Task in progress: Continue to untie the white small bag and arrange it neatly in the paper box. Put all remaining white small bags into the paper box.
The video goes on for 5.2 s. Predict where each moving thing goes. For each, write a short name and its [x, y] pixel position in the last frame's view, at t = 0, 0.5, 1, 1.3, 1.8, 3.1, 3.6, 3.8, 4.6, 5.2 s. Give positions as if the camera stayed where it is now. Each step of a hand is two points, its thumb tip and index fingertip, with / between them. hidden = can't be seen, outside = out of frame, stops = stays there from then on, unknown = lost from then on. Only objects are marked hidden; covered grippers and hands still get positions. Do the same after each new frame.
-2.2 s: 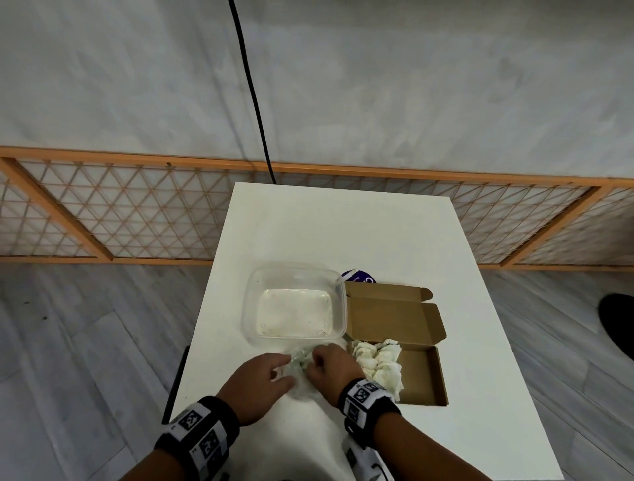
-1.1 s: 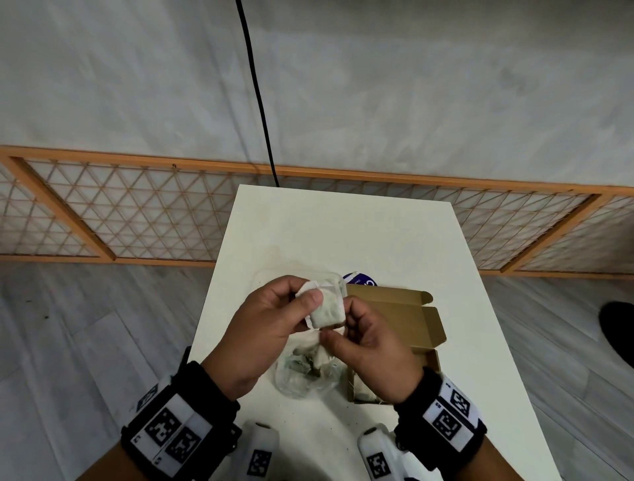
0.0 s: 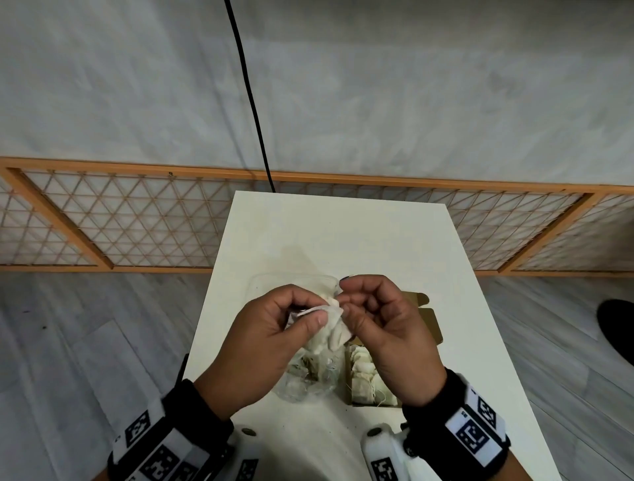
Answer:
small white tea bag: [323, 322] [318, 317] [311, 335] [323, 328] [319, 312] [320, 309] [394, 314] [419, 342] [400, 360] [404, 360]
left hand: [321, 314]/[325, 308] [318, 316]/[327, 299] [313, 322]/[318, 312] [326, 321]/[330, 313] [316, 309]/[323, 298] [322, 295]/[325, 286] [317, 327]/[318, 309] [292, 356]/[293, 349] [274, 376]/[277, 376] [288, 377]/[292, 367]
right hand: [346, 311]/[345, 288] [332, 313]/[328, 307] [357, 295]/[348, 270] [363, 311]/[342, 265] [342, 292]/[345, 300] [329, 318]/[324, 304] [402, 317]/[402, 317] [425, 344]/[430, 352] [405, 366]/[404, 368] [313, 368]/[311, 374]

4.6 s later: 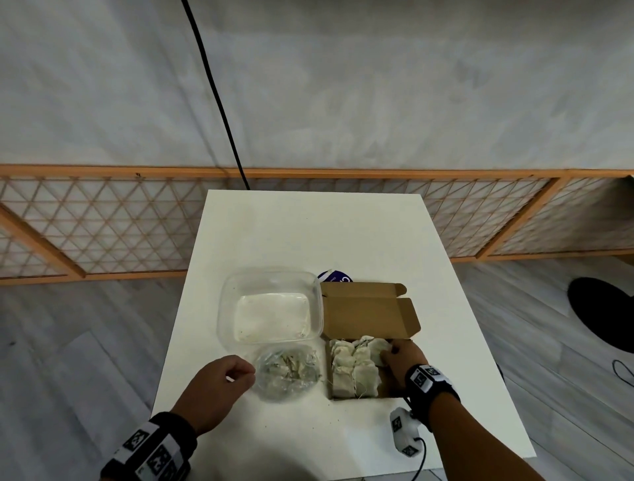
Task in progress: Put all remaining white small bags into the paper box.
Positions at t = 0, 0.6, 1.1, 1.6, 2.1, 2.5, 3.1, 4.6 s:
small white tea bag: hidden hidden hidden hidden hidden hidden [263, 379] [217, 286]
left hand: [251, 378]/[253, 378] [266, 377]/[270, 367] [259, 371]/[258, 359] [265, 379]/[266, 369] [252, 391]/[250, 375] [254, 393]/[252, 387] [265, 388]/[255, 335] [192, 272]/[207, 269]
right hand: [384, 357]/[384, 358] [291, 367]/[290, 372] [283, 361]/[289, 364] [282, 369]/[287, 371] [282, 362]/[282, 364] [295, 341]/[292, 349] [276, 335]/[272, 339] [294, 323]/[289, 311]

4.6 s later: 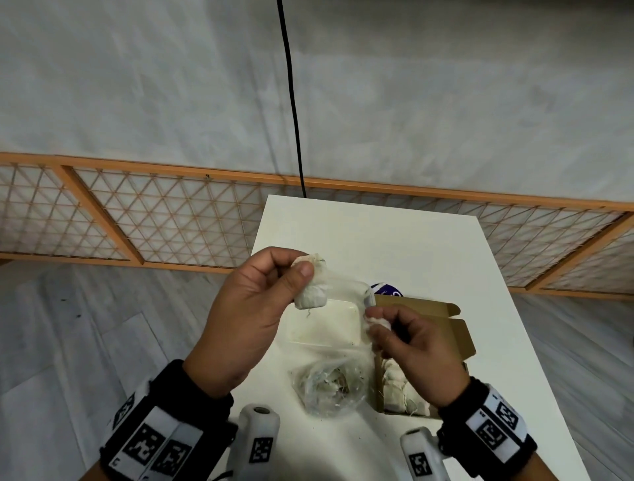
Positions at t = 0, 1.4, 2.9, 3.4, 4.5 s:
small white tea bag: [311, 283] [339, 290] [349, 314] [419, 321] [434, 373]
left hand: [304, 267]/[311, 266] [321, 283]/[328, 283] [343, 303]/[345, 285] [345, 335]/[346, 324] [315, 392]/[304, 381]
right hand: [371, 328]/[368, 315] [387, 285]/[390, 279] [356, 292]/[351, 298] [417, 325]/[417, 325] [429, 369]/[438, 364]

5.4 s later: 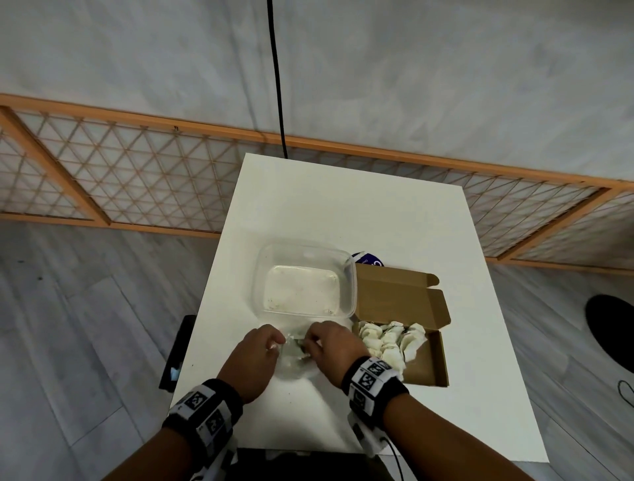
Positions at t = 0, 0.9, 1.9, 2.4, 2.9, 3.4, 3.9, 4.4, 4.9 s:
small white tea bag: hidden [319, 304] [331, 277] [234, 229] [318, 309] [350, 322] [336, 324] [323, 303] [325, 326]
left hand: [273, 346]/[284, 344] [324, 309]/[331, 297] [327, 272]/[330, 271] [234, 224]/[210, 213] [310, 304]/[332, 299] [349, 323]/[355, 338] [342, 308]/[337, 330] [335, 315]/[335, 288] [316, 296]/[337, 283]
right hand: [305, 339]/[308, 343] [349, 278]/[346, 285] [332, 282]/[324, 284] [348, 293]/[343, 300] [400, 274]/[385, 278] [419, 214]/[408, 221] [372, 287]/[368, 288] [364, 291]/[357, 303] [337, 305]/[331, 309]

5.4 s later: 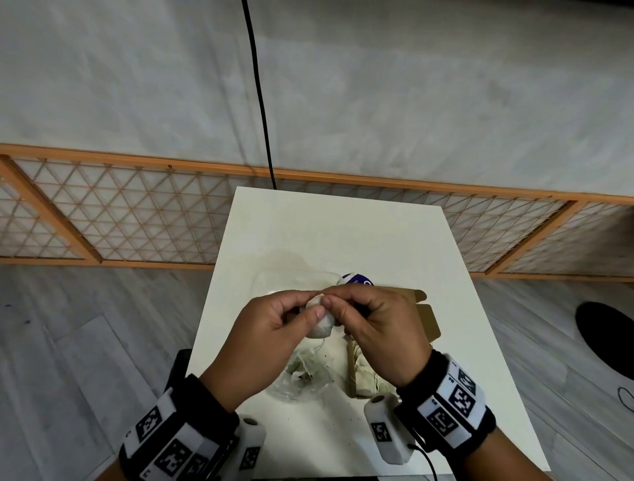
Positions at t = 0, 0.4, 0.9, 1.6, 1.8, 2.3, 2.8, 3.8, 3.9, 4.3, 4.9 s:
small white tea bag: [319, 316] [324, 310] [413, 312] [404, 374] [402, 368] stops
small white tea bag: hidden hidden hidden hidden hidden hidden [309, 371] [328, 319] [332, 312] [320, 316] [250, 337]
left hand: [320, 310]/[333, 301] [323, 300]/[322, 272] [310, 336]/[313, 327] [287, 369]/[293, 369] [290, 376]/[297, 375] [278, 377]/[294, 365] [289, 378]/[297, 367] [285, 372]/[285, 359] [284, 361]/[284, 347] [313, 318]/[317, 316] [248, 323]/[253, 323]
right hand: [331, 299]/[320, 297] [338, 306]/[336, 285] [412, 327]/[413, 327] [406, 385]/[414, 387] [405, 375]/[412, 377] [359, 358]/[354, 359] [317, 363]/[323, 361] [328, 324]/[335, 320] [332, 320]/[336, 300] [315, 330]/[320, 302] [299, 373]/[293, 364]

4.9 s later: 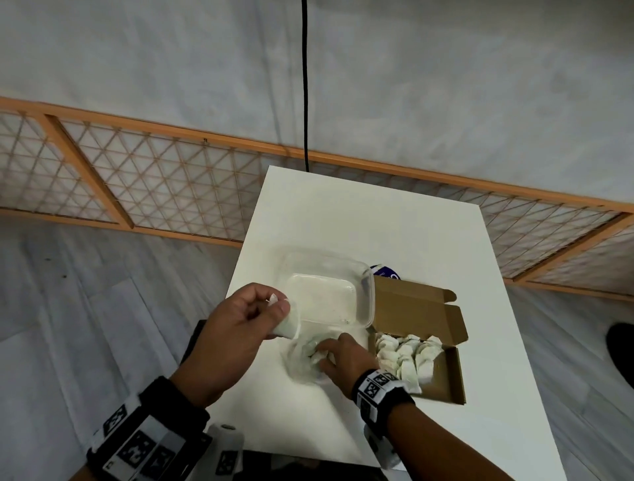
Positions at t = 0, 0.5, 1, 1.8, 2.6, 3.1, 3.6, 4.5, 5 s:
small white tea bag: [284, 318] [289, 320] [340, 331] [353, 300] [374, 320] [379, 299] [380, 309] [451, 351] [422, 381]
small white tea bag: hidden [338, 327] [365, 303] [369, 282] hidden hidden hidden hidden hidden
left hand: [283, 304]/[287, 305] [286, 307]/[288, 313] [341, 309]/[341, 313] [348, 287]/[351, 288] [374, 312]/[372, 306] [375, 291]/[372, 288] [377, 293]/[377, 290] [318, 340]/[321, 331] [302, 352]/[307, 349]
right hand: [320, 359]/[315, 349] [344, 321]/[348, 330] [377, 294]/[372, 295] [369, 303]/[351, 294] [387, 277]/[371, 286] [428, 269]/[412, 257] [395, 285]/[387, 299] [455, 356]/[464, 368] [423, 383]/[434, 381]

